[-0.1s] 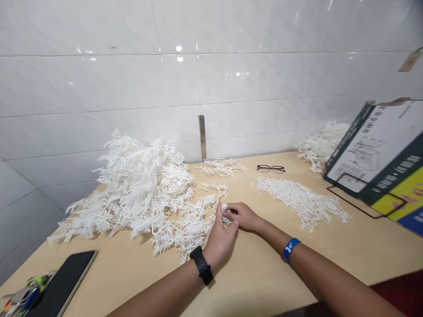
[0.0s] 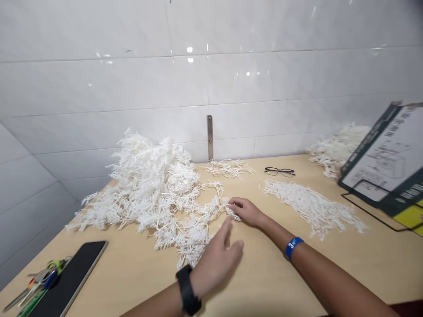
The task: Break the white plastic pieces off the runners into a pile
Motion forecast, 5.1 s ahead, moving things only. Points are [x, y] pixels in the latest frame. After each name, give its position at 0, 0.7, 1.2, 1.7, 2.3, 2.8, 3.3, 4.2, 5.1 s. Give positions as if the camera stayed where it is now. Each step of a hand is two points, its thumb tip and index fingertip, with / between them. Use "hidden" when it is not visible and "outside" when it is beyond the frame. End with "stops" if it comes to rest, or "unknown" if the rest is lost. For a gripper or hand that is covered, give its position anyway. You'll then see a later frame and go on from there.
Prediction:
small white plastic runner with pieces: [231, 211] [237, 204] [233, 206] [232, 204] [247, 208] [248, 198] [248, 200] [247, 197] [249, 201]
tangled bunch of white plastic runners: [192, 236] [192, 206] [163, 175] [147, 158] hidden hidden hidden hidden hidden
left hand: [241, 242]/[237, 217] [183, 211]/[180, 188] unknown
right hand: [228, 207]/[231, 213] [238, 198]/[240, 204] [236, 201]/[238, 207] [235, 200]/[235, 205] [243, 198]/[240, 198] [250, 194]/[248, 194] [250, 193]/[249, 194] [251, 196]/[250, 200] [251, 197]/[258, 202]

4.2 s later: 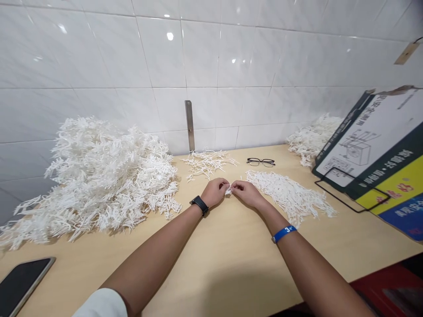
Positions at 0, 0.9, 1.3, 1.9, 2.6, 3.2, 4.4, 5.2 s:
left hand: [228, 185]/[231, 187] [231, 190]/[232, 195] [230, 187]/[232, 192] [231, 189]/[231, 195] [234, 194]/[234, 194] [237, 200]/[234, 189] [235, 194]/[235, 190] [232, 195]/[233, 197]
right hand: [232, 189]/[231, 193] [232, 189]/[239, 194] [230, 186]/[238, 195] [230, 188]/[237, 195] [230, 189]/[237, 197] [229, 189]/[235, 198] [230, 186]/[236, 195] [237, 195]/[241, 197]

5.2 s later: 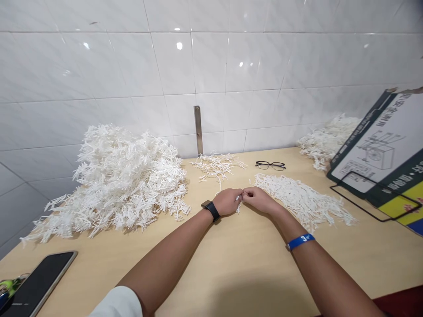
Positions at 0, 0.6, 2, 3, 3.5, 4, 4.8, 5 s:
small white plastic runner with pieces: [239, 201] [239, 199] [238, 196] [238, 198] [244, 195] [245, 193] [238, 199] [237, 199]
left hand: [240, 198]/[242, 201] [239, 196]/[245, 193] [246, 189]/[248, 200] [242, 188]/[240, 197] [244, 190]/[241, 193] [245, 192]/[241, 194] [245, 194]/[240, 197] [244, 196]/[240, 193]
right hand: [245, 198]/[250, 200] [245, 194]/[252, 196] [242, 185]/[248, 198] [240, 185]/[246, 199] [243, 183]/[244, 196] [241, 186]/[246, 198] [269, 177]/[273, 181] [251, 182]/[252, 185]

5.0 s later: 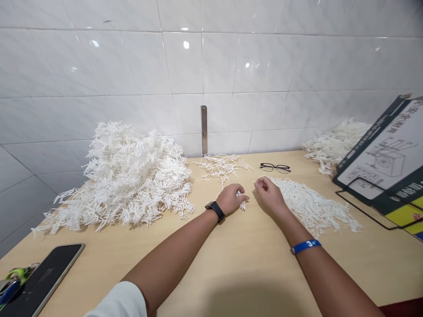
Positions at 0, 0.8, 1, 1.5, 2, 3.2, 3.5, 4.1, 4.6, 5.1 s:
left hand: [248, 197]/[244, 195] [242, 193]/[245, 192] [241, 192]/[245, 194] [244, 193]/[244, 197] [248, 188]/[245, 200] [246, 185]/[238, 191] [246, 185]/[239, 192] [249, 187]/[242, 196] [248, 184]/[240, 197] [251, 189]/[242, 197]
right hand: [256, 184]/[256, 187] [245, 196]/[243, 196] [243, 196]/[247, 202] [244, 195]/[249, 203] [244, 193]/[248, 203] [259, 184]/[263, 195] [267, 179]/[268, 193] [243, 192]/[250, 202] [244, 189]/[250, 203] [248, 188]/[255, 197]

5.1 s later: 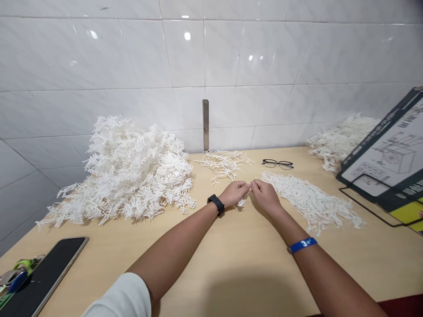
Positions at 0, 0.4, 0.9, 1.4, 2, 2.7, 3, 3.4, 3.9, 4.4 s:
left hand: [253, 185]/[244, 193] [247, 182]/[246, 193] [247, 184]/[248, 188] [245, 182]/[246, 185] [246, 185]/[248, 189] [244, 179]/[247, 188] [242, 179]/[246, 189] [245, 183]/[246, 189] [245, 187]/[249, 187] [243, 189]/[248, 189]
right hand: [250, 184]/[257, 193] [273, 177]/[279, 188] [258, 181]/[255, 186] [244, 191]/[243, 191] [247, 186]/[250, 197] [258, 179]/[258, 184] [241, 195]/[238, 196] [249, 189]/[253, 195] [255, 187]/[255, 191] [273, 180]/[271, 185]

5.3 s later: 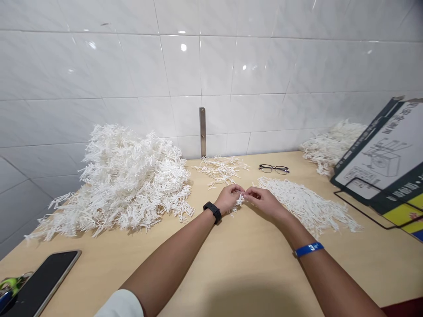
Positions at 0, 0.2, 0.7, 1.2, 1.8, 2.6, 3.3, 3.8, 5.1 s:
right hand: [244, 196]/[245, 199] [244, 201]/[248, 207] [252, 198]/[258, 203] [271, 188]/[275, 195] [243, 196]/[241, 198] [249, 197]/[249, 203] [245, 195]/[252, 202] [244, 194]/[250, 202] [244, 194]/[249, 199]

